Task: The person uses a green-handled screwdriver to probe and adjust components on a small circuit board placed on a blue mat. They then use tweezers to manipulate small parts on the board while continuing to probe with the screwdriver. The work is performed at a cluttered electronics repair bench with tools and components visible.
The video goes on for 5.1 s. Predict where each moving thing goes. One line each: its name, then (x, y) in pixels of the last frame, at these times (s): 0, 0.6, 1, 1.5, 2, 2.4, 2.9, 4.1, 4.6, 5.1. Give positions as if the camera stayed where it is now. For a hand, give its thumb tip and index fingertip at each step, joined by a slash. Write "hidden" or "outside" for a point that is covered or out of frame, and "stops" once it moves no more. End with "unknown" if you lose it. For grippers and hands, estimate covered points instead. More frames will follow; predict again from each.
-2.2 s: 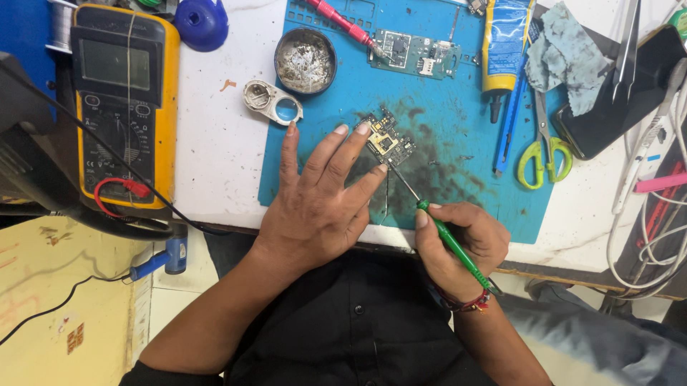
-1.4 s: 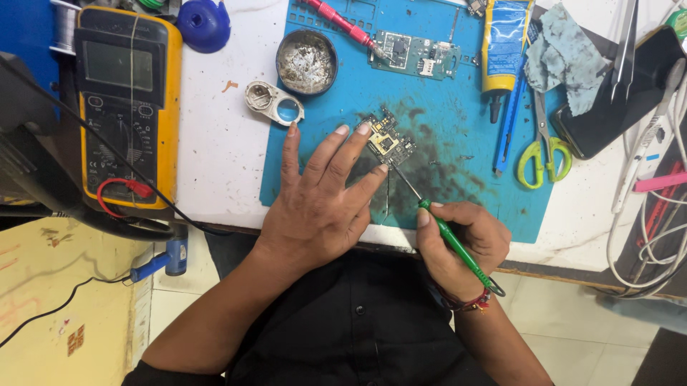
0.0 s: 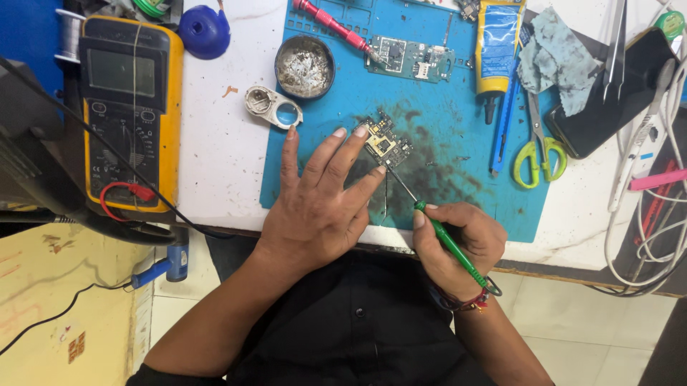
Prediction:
green-handled soldering iron: (445, 238) (456, 240) (465, 228) (457, 253) (435, 231) stops
small dark circuit board with gold shielding: (384, 143) (385, 141) (390, 163) (362, 167) (360, 149) stops
left hand: (367, 203)/(379, 173) (366, 201)/(379, 166) (373, 185)/(401, 132) (360, 189)/(348, 146) (362, 183)/(361, 164) stops
right hand: (423, 212)/(432, 210) (436, 212)/(447, 208) (448, 201)/(455, 195) (433, 225)/(439, 216) (414, 205)/(425, 202) stops

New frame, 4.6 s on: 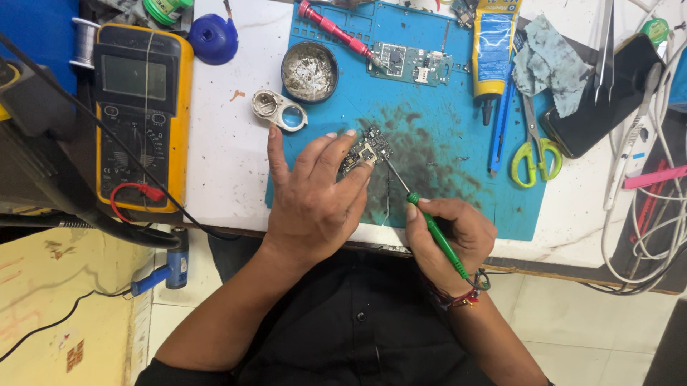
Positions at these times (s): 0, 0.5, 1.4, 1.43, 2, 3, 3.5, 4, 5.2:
small dark circuit board with gold shielding: (364, 150) (364, 150) (365, 150) (364, 151) (363, 152) (378, 172) stops
left hand: (365, 185)/(367, 166) (365, 185)/(367, 165) (365, 186)/(367, 166) (365, 186)/(367, 167) (365, 186)/(366, 167) (384, 202)/(364, 139) (384, 202)/(364, 163) (383, 202)/(362, 172) (383, 202)/(363, 172)

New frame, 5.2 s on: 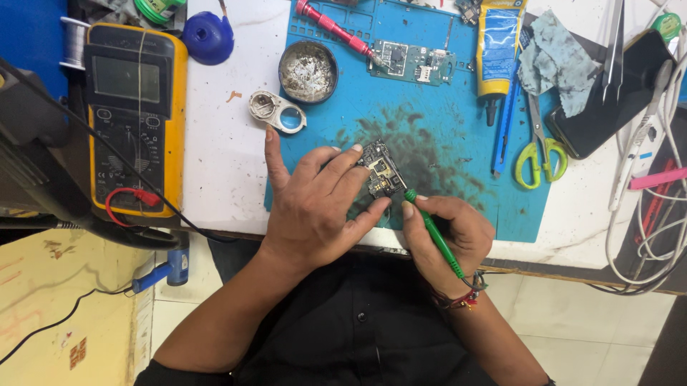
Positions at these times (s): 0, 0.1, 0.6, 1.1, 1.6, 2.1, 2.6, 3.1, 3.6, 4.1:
green-handled soldering iron: (432, 228) (428, 230) (429, 230) (428, 230) (429, 229) (430, 229) (432, 229) (433, 230) (438, 233) (454, 231)
left hand: (382, 203)/(362, 173) (382, 203)/(362, 173) (383, 203)/(361, 173) (383, 203)/(361, 173) (383, 203)/(361, 173) (383, 202)/(362, 171) (384, 203)/(363, 171) (383, 203)/(362, 172) (383, 203)/(363, 172) (383, 206)/(363, 158)
right hand: (409, 205)/(419, 201) (408, 206)/(417, 203) (408, 206)/(418, 202) (407, 206)/(417, 202) (408, 206)/(418, 202) (408, 206)/(417, 201) (411, 205)/(420, 201) (412, 205)/(422, 201) (417, 208)/(427, 203) (438, 209)/(452, 203)

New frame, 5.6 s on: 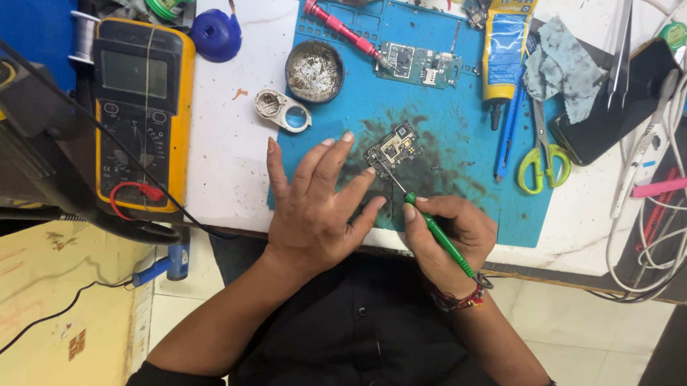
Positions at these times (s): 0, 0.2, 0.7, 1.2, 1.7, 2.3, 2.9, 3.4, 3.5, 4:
right hand: (412, 208)/(421, 203) (410, 208)/(419, 203) (409, 207)/(418, 203) (409, 206)/(418, 201) (409, 204)/(417, 201) (417, 204)/(431, 191) (415, 195)/(427, 196) stops

